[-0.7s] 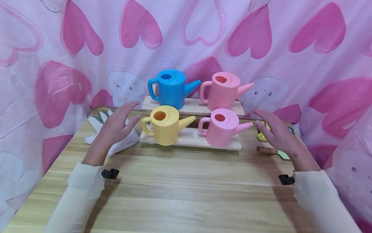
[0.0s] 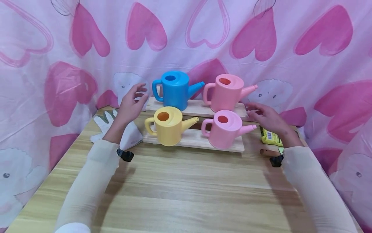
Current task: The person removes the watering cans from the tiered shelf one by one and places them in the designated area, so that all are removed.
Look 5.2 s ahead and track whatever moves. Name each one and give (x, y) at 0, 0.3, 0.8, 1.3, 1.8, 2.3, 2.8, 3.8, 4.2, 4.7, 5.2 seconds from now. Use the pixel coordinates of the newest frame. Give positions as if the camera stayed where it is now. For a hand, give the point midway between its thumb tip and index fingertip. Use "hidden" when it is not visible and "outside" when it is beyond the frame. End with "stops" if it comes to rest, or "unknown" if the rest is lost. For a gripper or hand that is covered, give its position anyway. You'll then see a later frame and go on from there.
blue watering can: (176, 90) (176, 90) (176, 90) (176, 90) (175, 90) (175, 89) (171, 80) (197, 112) (208, 134) (226, 157) (237, 162)
left hand: (147, 88) (150, 85) (154, 83) (156, 85) (155, 86) (154, 84) (148, 74) (172, 109) (184, 131) (204, 153) (218, 162)

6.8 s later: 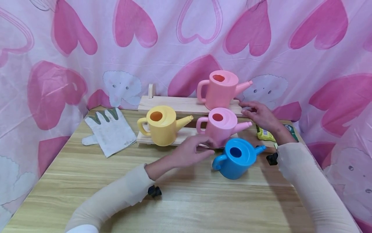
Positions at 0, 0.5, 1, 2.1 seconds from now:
left hand: (217, 151) (201, 96) (203, 82) (204, 88)

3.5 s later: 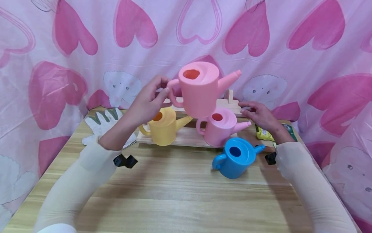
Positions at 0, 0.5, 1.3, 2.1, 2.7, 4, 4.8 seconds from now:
salmon pink watering can: (199, 89) (189, 119) (190, 148) (191, 154) stops
left hand: (172, 87) (163, 118) (168, 149) (171, 155) (172, 156) (143, 123) (141, 125)

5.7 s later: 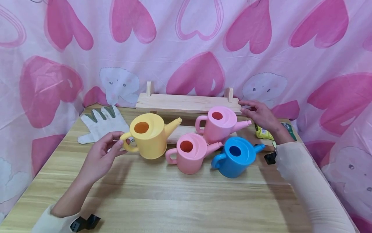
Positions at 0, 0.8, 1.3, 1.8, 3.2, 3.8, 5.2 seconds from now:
yellow watering can: (149, 136) (151, 146) (155, 149) (159, 151) (161, 152) stops
left hand: (125, 139) (128, 151) (133, 156) (138, 158) (138, 135) (171, 113) (207, 122)

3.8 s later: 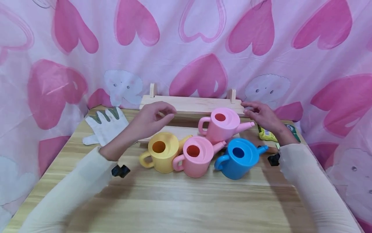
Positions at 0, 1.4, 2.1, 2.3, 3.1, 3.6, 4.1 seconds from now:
light pink watering can: (223, 126) (222, 126) (220, 125) (221, 124) (213, 106) (190, 106) (160, 108)
left hand: (175, 115) (210, 124) (207, 118) (208, 115) (196, 98) (172, 102) (140, 105)

